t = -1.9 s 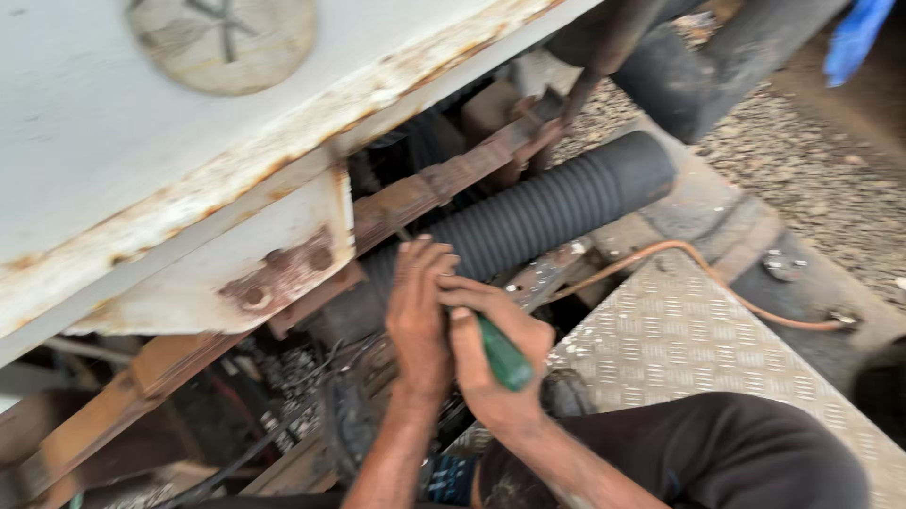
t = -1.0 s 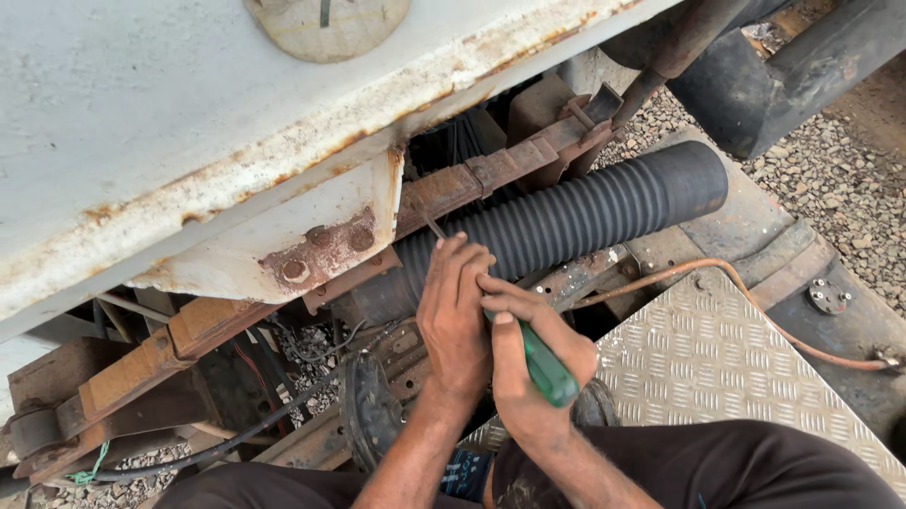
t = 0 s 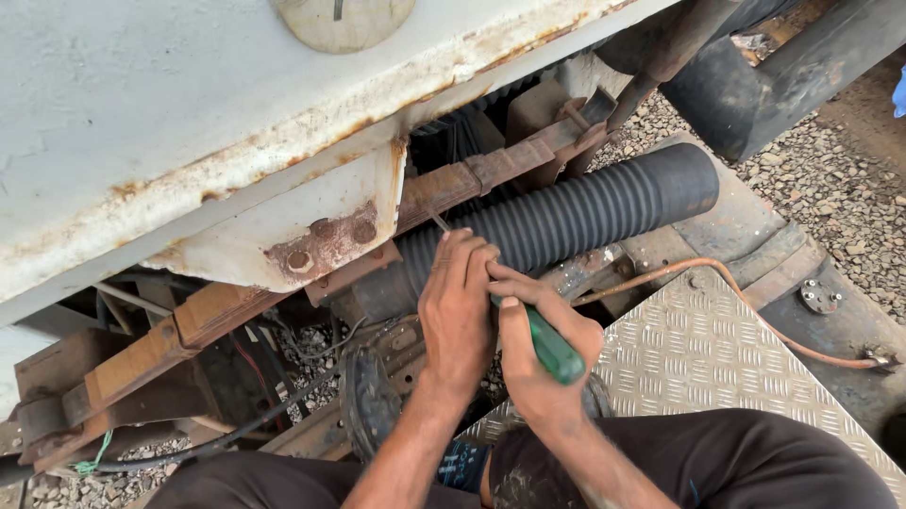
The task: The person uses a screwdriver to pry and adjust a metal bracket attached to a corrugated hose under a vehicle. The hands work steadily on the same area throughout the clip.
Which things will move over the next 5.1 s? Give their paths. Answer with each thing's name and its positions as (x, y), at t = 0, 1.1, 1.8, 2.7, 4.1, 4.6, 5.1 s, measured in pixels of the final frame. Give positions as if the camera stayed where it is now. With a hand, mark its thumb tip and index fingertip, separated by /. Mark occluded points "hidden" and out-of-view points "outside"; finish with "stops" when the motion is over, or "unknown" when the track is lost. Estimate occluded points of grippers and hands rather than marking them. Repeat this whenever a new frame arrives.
green-handled screwdriver: (527, 315) (517, 318) (520, 318) (496, 312) (503, 324) (511, 309) (504, 324)
left hand: (485, 269)/(485, 246) (479, 266)/(479, 241) (475, 267)/(475, 247) (470, 264)/(465, 244) (461, 268)/(464, 243) (473, 278)/(475, 246) (471, 267)/(468, 237)
right hand: (510, 296)/(500, 279) (500, 295)/(489, 277) (500, 297)/(489, 281) (484, 295)/(470, 277) (486, 302)/(471, 290) (501, 302)/(486, 289) (494, 303)/(480, 288)

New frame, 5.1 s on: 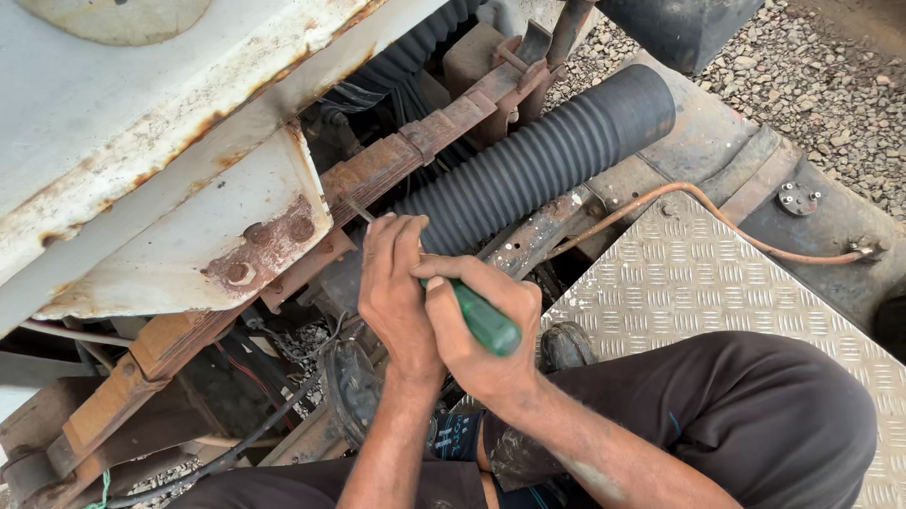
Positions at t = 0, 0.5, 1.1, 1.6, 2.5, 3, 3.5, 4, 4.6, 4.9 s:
green-handled screwdriver: (459, 293) (454, 273) (472, 269) (484, 273) (489, 276) (479, 278) (466, 259) (458, 274) (448, 267) (447, 266)
left hand: (419, 240)/(409, 210) (427, 237)/(422, 201) (428, 239)/(421, 202) (441, 246)/(432, 211) (438, 245)/(428, 214) (430, 232)/(422, 202) (417, 231)/(412, 195) (416, 233)/(404, 197) (408, 231)/(399, 198) (414, 229)/(407, 197)
right hand: (438, 275)/(423, 261) (439, 267)/(426, 249) (446, 258)/(433, 243) (460, 262)/(445, 251) (460, 268)/(445, 255) (456, 269)/(442, 255) (440, 254)/(425, 242) (434, 268)/(420, 247) (427, 258)/(411, 240) (427, 259)/(413, 239)

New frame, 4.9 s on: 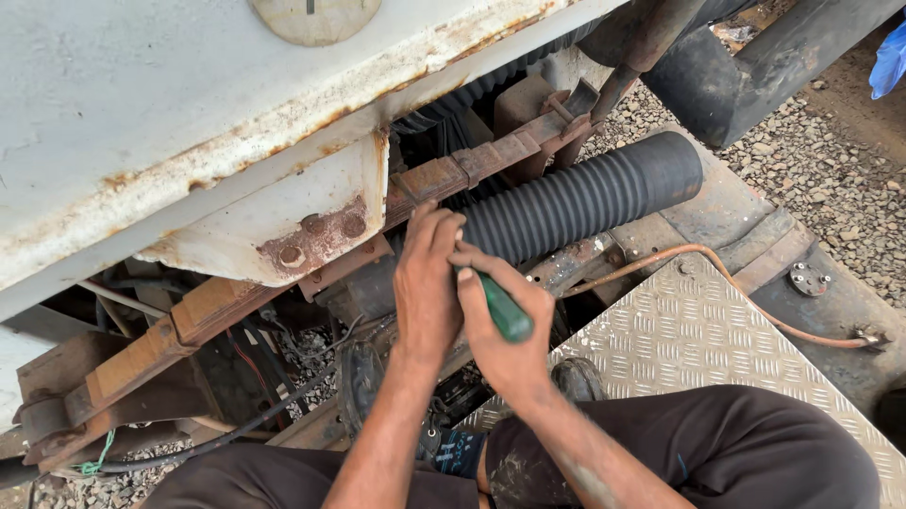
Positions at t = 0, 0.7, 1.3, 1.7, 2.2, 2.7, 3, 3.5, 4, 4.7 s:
green-handled screwdriver: (483, 283) (513, 288) (522, 281) (523, 290) (525, 287) (524, 295) (526, 295) (527, 292) (526, 288) (500, 286)
left hand: (455, 245)/(455, 215) (469, 252)/(469, 224) (479, 252)/(480, 226) (481, 257)/(480, 233) (479, 254)/(476, 224) (486, 259)/(478, 228) (487, 261)/(480, 231) (482, 261)/(479, 233) (481, 257)/(476, 233) (462, 251)/(465, 230)
right hand: (469, 271)/(459, 252) (495, 274)/(484, 257) (507, 272)/(496, 255) (507, 279)/(494, 264) (506, 278)/(493, 260) (506, 283)/(492, 265) (508, 285)/(495, 266) (508, 284)/(494, 266) (507, 279)/(493, 261) (487, 277)/(474, 260)

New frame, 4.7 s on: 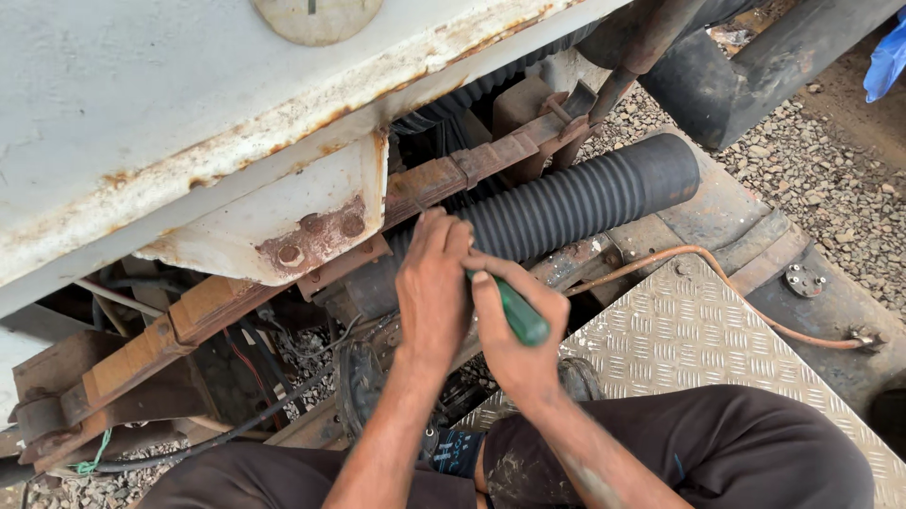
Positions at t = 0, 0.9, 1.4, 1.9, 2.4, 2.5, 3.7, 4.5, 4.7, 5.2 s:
green-handled screwdriver: (498, 287) (504, 294) (486, 282) (473, 299) (462, 297) (459, 284) (448, 304) (470, 315) (484, 318) (491, 321)
left hand: (461, 252)/(463, 231) (469, 263)/(462, 239) (456, 252)/(453, 235) (448, 254)/(448, 238) (438, 250)/(439, 233) (442, 245)/(441, 230) (432, 264)/(431, 237) (449, 280)/(446, 249) (458, 282)/(454, 252) (474, 284)/(470, 256)
right hand: (486, 278)/(473, 260) (486, 282)/(473, 267) (471, 275)/(458, 260) (467, 286)/(454, 265) (458, 289)/(445, 268) (454, 285)/(439, 262) (444, 297)/(431, 272) (463, 312)/(448, 293) (468, 312)/(454, 294) (480, 313)/(472, 296)

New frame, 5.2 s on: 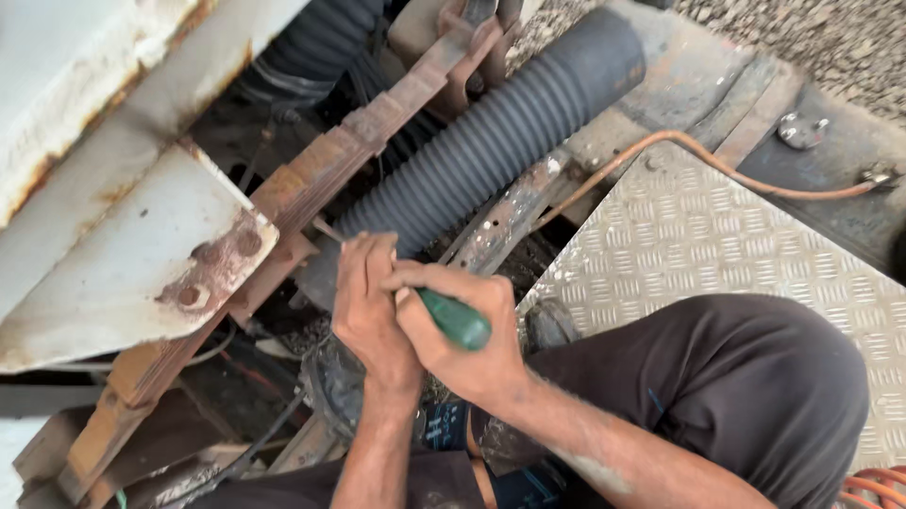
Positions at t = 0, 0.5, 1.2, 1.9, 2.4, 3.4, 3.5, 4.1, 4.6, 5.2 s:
green-handled screwdriver: (426, 297) (419, 300) (397, 308) (416, 293) (415, 300) (410, 307) (409, 305) (419, 308) (433, 305) (446, 291)
left hand: (401, 260)/(387, 231) (385, 258)/(363, 225) (371, 259)/(352, 226) (379, 253)/(356, 224) (382, 260)/(360, 230) (375, 256)/(357, 228) (364, 257)/(346, 231) (386, 257)/(361, 224) (397, 257)/(374, 217) (404, 245)/(384, 205)
right hand: (404, 297)/(392, 280) (399, 299)/(381, 281) (375, 300)/(358, 278) (391, 293)/(373, 280) (393, 301)/(372, 284) (389, 306)/(369, 288) (390, 307)/(369, 290) (397, 305)/(376, 287) (410, 302)/(391, 281) (418, 286)/(400, 265)

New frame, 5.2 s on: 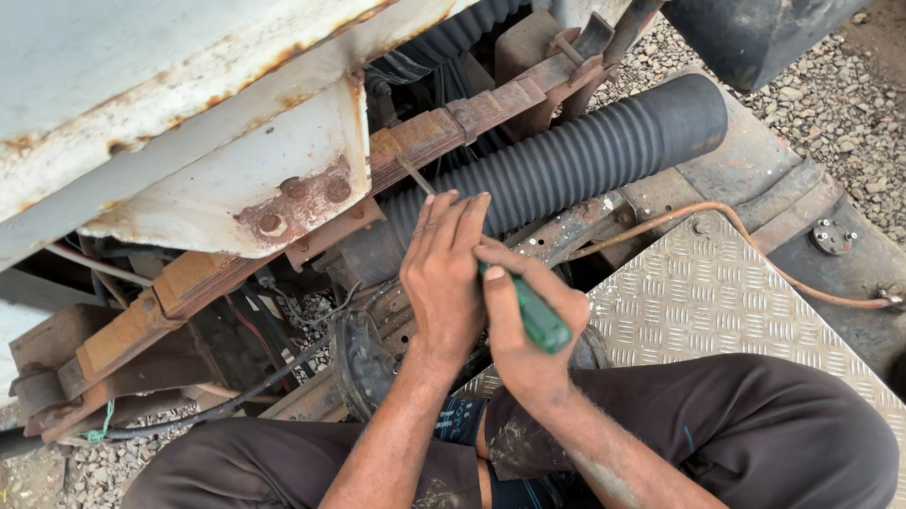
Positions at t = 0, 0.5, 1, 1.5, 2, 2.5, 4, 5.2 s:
green-handled screwdriver: (515, 286) (517, 272) (520, 235) (510, 224) (530, 213) (540, 216) (553, 219) (539, 217)
left hand: (479, 233)/(476, 191) (472, 226)/(475, 182) (470, 216)/(482, 170) (467, 217)/(480, 169) (475, 219)/(493, 172) (487, 228)/(505, 175) (494, 237)/(512, 183) (479, 228)/(498, 180)
right hand: (498, 272)/(485, 249) (501, 259)/(489, 236) (514, 228)/(497, 207) (522, 217)/(504, 202) (547, 212)/(530, 196) (566, 208)/(544, 196) (576, 213)/(556, 199) (556, 209)/(538, 196)

